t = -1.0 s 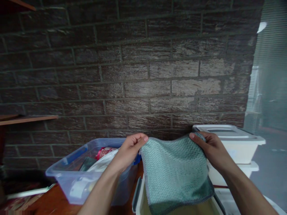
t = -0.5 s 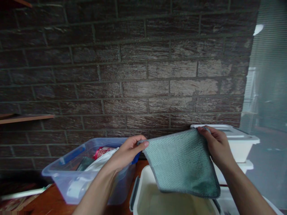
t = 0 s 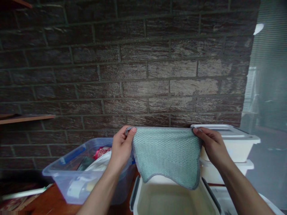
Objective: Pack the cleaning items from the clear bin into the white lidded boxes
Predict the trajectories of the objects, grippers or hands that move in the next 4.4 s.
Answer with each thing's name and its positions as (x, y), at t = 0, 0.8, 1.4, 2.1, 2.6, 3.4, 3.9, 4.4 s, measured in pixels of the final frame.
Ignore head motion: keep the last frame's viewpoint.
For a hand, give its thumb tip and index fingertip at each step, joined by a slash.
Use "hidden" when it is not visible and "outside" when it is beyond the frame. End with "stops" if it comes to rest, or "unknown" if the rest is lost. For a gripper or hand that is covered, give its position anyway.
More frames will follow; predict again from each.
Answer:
teal cleaning cloth: (167, 154) (180, 179) (188, 171) (183, 166) (188, 176) (160, 165) (171, 161) (169, 160)
left hand: (137, 129)/(137, 133) (168, 149)/(165, 158) (171, 156)/(165, 164) (157, 146)/(147, 156) (175, 160)/(176, 168) (145, 132)/(146, 132) stops
right hand: (195, 131)/(195, 138) (181, 140)/(187, 152) (195, 130)/(198, 141) (199, 127)/(200, 138) (181, 144)/(184, 153) (200, 157)/(177, 150) (212, 138)/(180, 145) (183, 142)/(179, 142)

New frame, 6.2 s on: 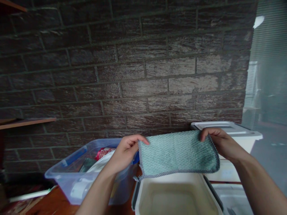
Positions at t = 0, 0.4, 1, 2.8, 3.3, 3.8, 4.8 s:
teal cleaning cloth: (178, 154) (176, 155) (163, 154) (171, 150) (181, 150) (172, 144) (172, 163)
left hand: (144, 142)/(149, 145) (143, 141)/(147, 142) (139, 141)/(138, 136) (138, 133)/(140, 144) (147, 134)/(151, 147) (142, 133)/(143, 140) (152, 144)/(151, 149)
right hand: (203, 137)/(203, 141) (201, 136)/(200, 139) (204, 140)/(195, 137) unknown

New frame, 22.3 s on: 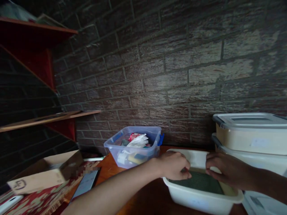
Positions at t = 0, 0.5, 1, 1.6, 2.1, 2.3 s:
teal cleaning cloth: (198, 182) (193, 176) stops
white gloves: (138, 142) (138, 142) (153, 139) (180, 134) (190, 140) (192, 146)
left hand: (191, 178)/(188, 174) (141, 138)/(140, 137) unknown
right hand: (209, 170)/(209, 175) (168, 139)/(166, 138) (153, 138)/(152, 133) (179, 127)/(183, 133) (193, 130)/(192, 136) (191, 130)/(191, 138)

